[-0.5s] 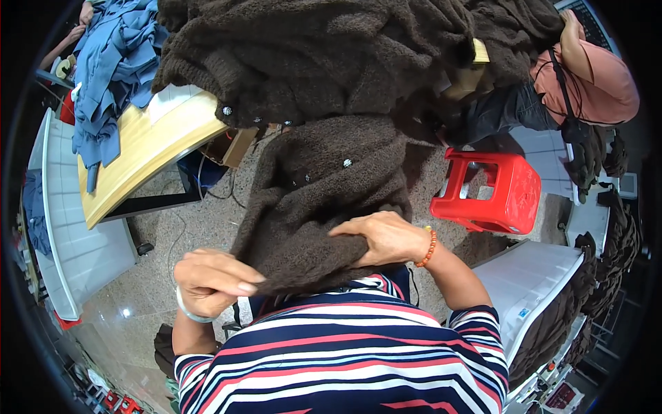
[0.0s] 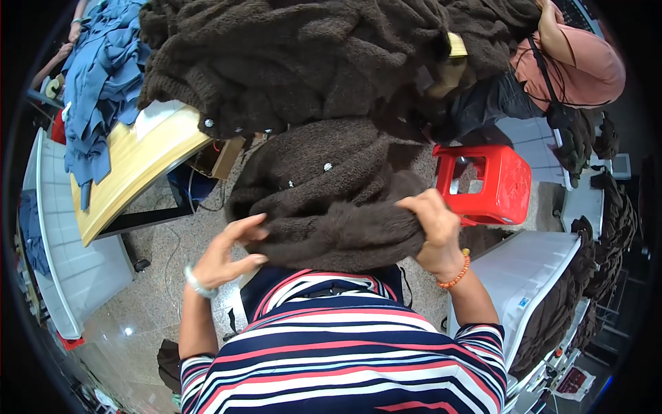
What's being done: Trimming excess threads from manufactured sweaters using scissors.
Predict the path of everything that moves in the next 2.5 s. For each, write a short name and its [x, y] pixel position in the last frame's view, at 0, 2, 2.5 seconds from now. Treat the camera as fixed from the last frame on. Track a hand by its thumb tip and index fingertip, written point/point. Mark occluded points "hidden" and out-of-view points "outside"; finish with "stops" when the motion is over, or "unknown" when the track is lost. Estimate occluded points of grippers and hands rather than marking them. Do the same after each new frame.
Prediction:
dark brown knit sweater with buttons: [326, 197] [311, 189] [310, 190]
left hand: [264, 261]/[262, 217] [261, 194]/[267, 197] [234, 179]/[237, 183]
right hand: [398, 223]/[402, 202] [284, 241]/[276, 231] [282, 247]/[271, 236]

